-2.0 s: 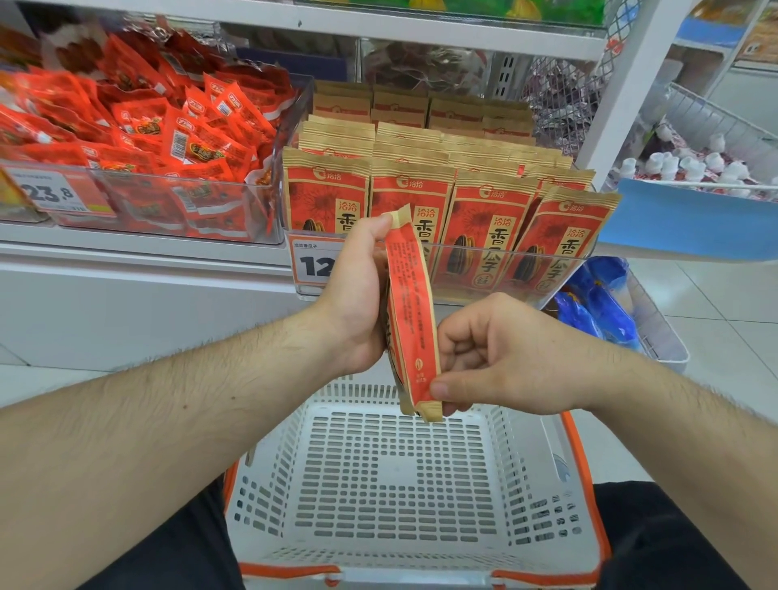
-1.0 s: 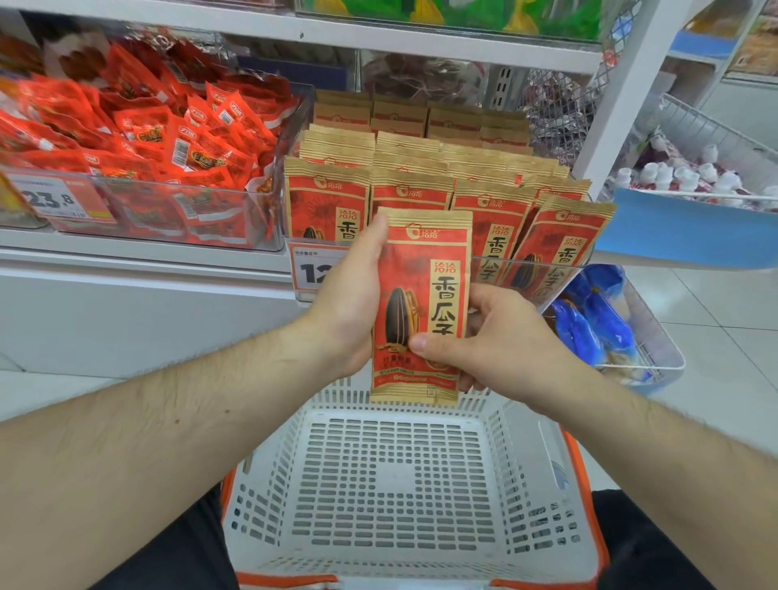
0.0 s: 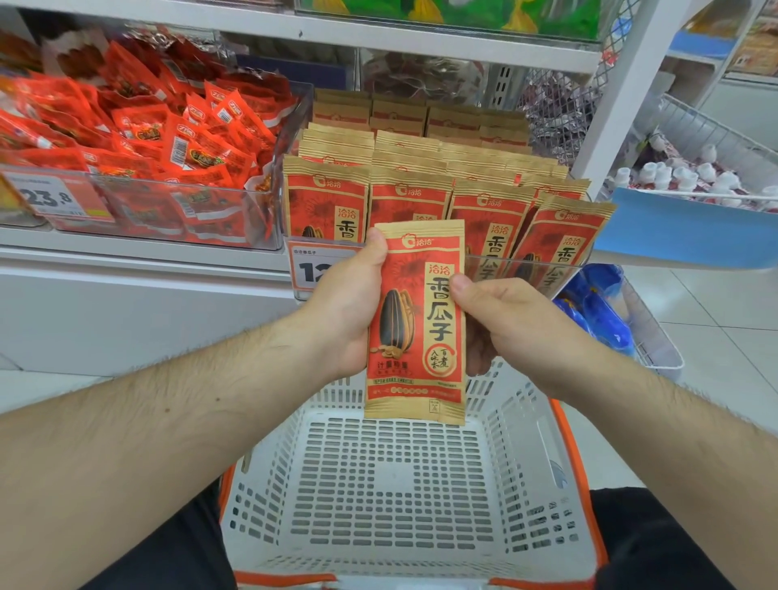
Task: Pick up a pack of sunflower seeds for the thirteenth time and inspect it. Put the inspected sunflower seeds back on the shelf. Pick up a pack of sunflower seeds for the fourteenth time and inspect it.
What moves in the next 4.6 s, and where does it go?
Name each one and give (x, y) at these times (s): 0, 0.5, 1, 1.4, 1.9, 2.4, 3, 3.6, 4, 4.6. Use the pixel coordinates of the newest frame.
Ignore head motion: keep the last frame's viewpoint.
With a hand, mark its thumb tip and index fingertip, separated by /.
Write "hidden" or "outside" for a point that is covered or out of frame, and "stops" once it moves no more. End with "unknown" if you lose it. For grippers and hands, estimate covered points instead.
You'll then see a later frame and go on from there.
red and tan sunflower seed pack: (417, 321) (411, 315) (439, 277) (474, 243) (524, 77) (463, 46) (444, 72) (438, 72) (419, 108) hidden
left hand: (379, 228)/(426, 264) (367, 231)/(417, 269) (428, 240)/(446, 258) (448, 265)/(449, 215) (375, 68)/(404, 69) (415, 148)/(400, 144) (432, 150)/(412, 169) (420, 149)/(402, 156) (415, 165)/(392, 166) (414, 167)/(399, 162)
right hand: (445, 278)/(440, 341) (425, 344)/(411, 326) (452, 281)/(447, 280) (495, 231)/(488, 240) (565, 91)/(549, 89) (481, 38)/(475, 67) (464, 63)/(458, 84) (459, 64)/(452, 78) (425, 107)/(425, 116) (393, 110)/(416, 132)

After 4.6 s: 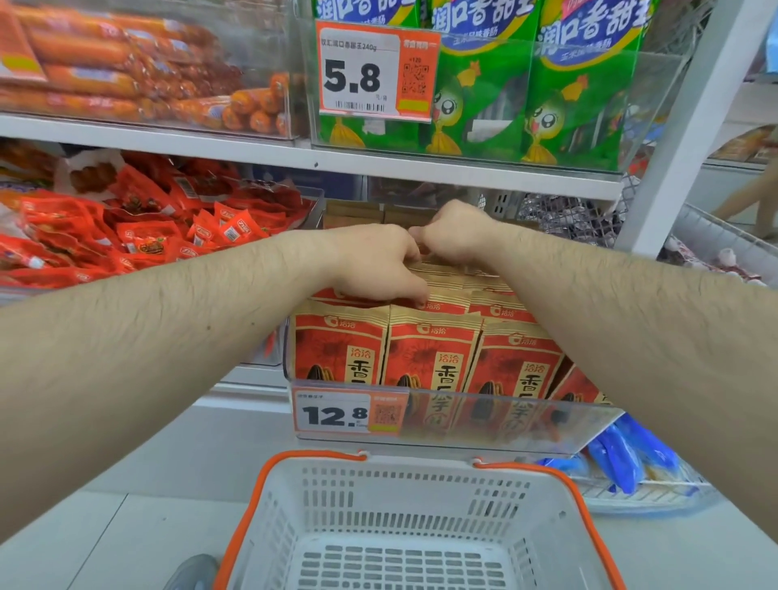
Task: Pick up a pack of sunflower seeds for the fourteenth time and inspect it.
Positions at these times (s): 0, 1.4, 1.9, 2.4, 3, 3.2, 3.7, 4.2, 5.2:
red and tan sunflower seed pack: hidden (443, 247) (366, 143) (267, 456) (301, 486) (299, 483) (290, 485) (278, 492) (250, 481)
left hand: (433, 294)/(415, 282) (427, 244)/(431, 238) (299, 2)/outside (175, 323)/(272, 348) (227, 360)/(301, 380) (226, 356)/(306, 380) (226, 357)/(297, 380) (218, 363)/(277, 391) (183, 364)/(241, 391)
right hand: (408, 227)/(431, 247) (415, 208)/(412, 231) (358, 40)/(340, 64) (280, 319)/(240, 375) (318, 387)/(298, 434) (314, 390)/(299, 443) (308, 421)/(305, 488) (298, 444)/(296, 523) (272, 581)/(257, 509)

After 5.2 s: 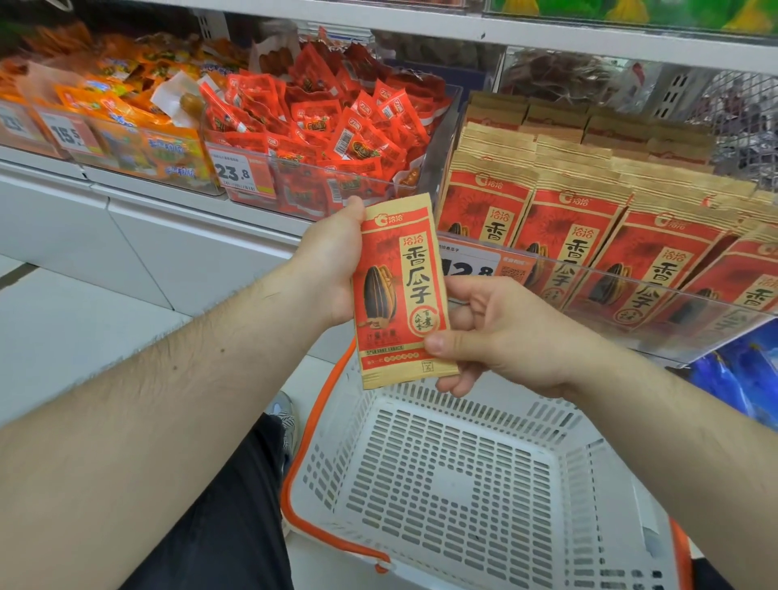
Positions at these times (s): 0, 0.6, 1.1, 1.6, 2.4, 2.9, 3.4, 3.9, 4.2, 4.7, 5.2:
red and tan sunflower seed pack: (402, 292) (407, 337) (421, 340) (416, 326) (396, 295) (399, 299) (415, 280) (442, 314) (428, 295) (417, 288) (404, 294)
left hand: (360, 200)/(396, 231) (428, 221)/(451, 274) (477, 271)/(495, 313) (426, 247)/(461, 268) (388, 222)/(397, 225) (372, 212)/(441, 210) (385, 192)/(428, 214) (411, 217)/(466, 239) (384, 203)/(440, 228) (363, 212)/(409, 230) (381, 220)/(410, 247)
right hand: (421, 348)/(407, 310) (427, 283)/(429, 324) (434, 278)/(436, 307) (424, 308)/(438, 321) (411, 361)/(423, 379) (410, 315)/(428, 329) (415, 307)/(414, 314) (478, 237)/(465, 290) (455, 255)/(443, 314) (428, 295)/(416, 323) (413, 344)/(406, 338)

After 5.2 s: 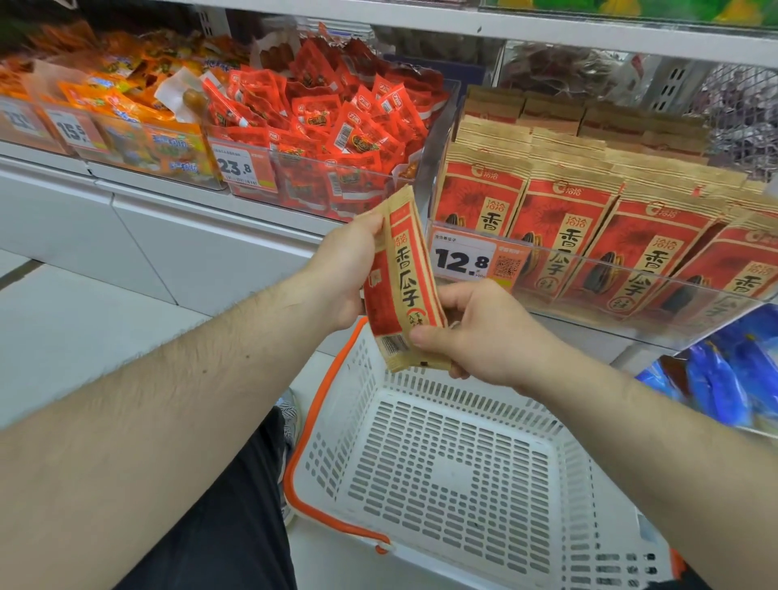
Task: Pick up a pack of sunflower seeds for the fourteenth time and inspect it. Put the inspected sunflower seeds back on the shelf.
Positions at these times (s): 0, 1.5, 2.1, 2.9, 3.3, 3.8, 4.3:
red and tan sunflower seed pack: (402, 282) (417, 320) (404, 296) (396, 280) (401, 298) (422, 251) (467, 169)
left hand: (379, 211)/(408, 237) (436, 230)/(471, 294) (410, 208)/(449, 268) (373, 184)/(438, 218) (384, 187)/(443, 210) (391, 193)/(422, 207) (447, 94)/(468, 135)
right hand: (411, 331)/(404, 325) (436, 269)/(437, 309) (409, 312)/(432, 346) (412, 315)/(444, 325) (407, 341)/(403, 336) (411, 283)/(421, 281) (476, 174)/(484, 160)

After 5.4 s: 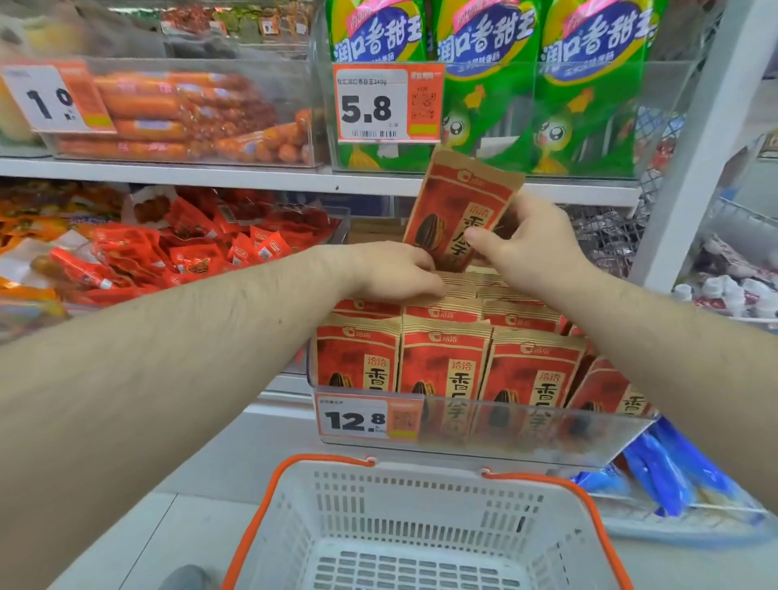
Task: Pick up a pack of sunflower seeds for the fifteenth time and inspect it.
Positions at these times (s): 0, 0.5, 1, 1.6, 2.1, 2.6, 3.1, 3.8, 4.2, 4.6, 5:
red and tan sunflower seed pack: (459, 215) (437, 249) (443, 237) (433, 263) (427, 272) (433, 282) (440, 281) hidden hidden hidden hidden
red and tan sunflower seed pack: hidden hidden hidden hidden hidden hidden hidden (440, 294) (431, 234) (329, 204) (297, 405)
left hand: (452, 283)/(439, 284) (447, 283)/(431, 295) (447, 288)/(416, 320) (446, 286)/(404, 319) (448, 289)/(408, 325) (450, 290)/(424, 319) (436, 285)/(420, 317) (433, 286)/(422, 304) (405, 189)/(415, 182) (300, 79)/(338, 96) (250, 287)/(298, 289)
right hand: (465, 228)/(470, 214) (450, 237)/(453, 231) (477, 207)/(479, 206) (444, 248)/(450, 244) (425, 282)/(431, 268) (439, 262)/(441, 259) (426, 269)/(423, 229) (442, 295)/(457, 307) (426, 166)/(444, 178) (320, 63)/(347, 92) (278, 289)/(300, 297)

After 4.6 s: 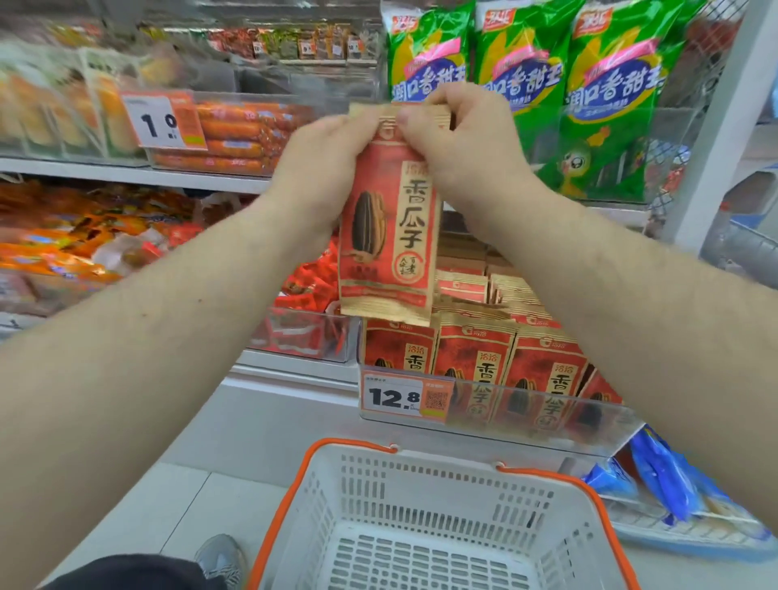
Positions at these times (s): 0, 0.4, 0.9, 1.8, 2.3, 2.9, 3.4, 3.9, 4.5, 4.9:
red and tan sunflower seed pack: (393, 215) (358, 372) (378, 453) (362, 452) (350, 447) (344, 439) (341, 444) (364, 492) (351, 481) (340, 472)
left hand: (378, 121)/(408, 136) (328, 277)/(362, 281) (344, 353)/(383, 362) (325, 358)/(358, 367) (313, 358)/(344, 372) (302, 357)/(333, 374) (326, 363)/(353, 393) (402, 411)/(407, 428) (348, 385)/(384, 425) (341, 378)/(360, 442)
right hand: (396, 111)/(416, 133) (350, 279)/(366, 286) (402, 346)/(383, 390) (384, 405)/(383, 470) (372, 426)/(372, 496) (351, 480)/(350, 469) (345, 497)/(343, 467) (382, 418)/(378, 447) (348, 456)/(368, 492) (348, 478)/(367, 506)

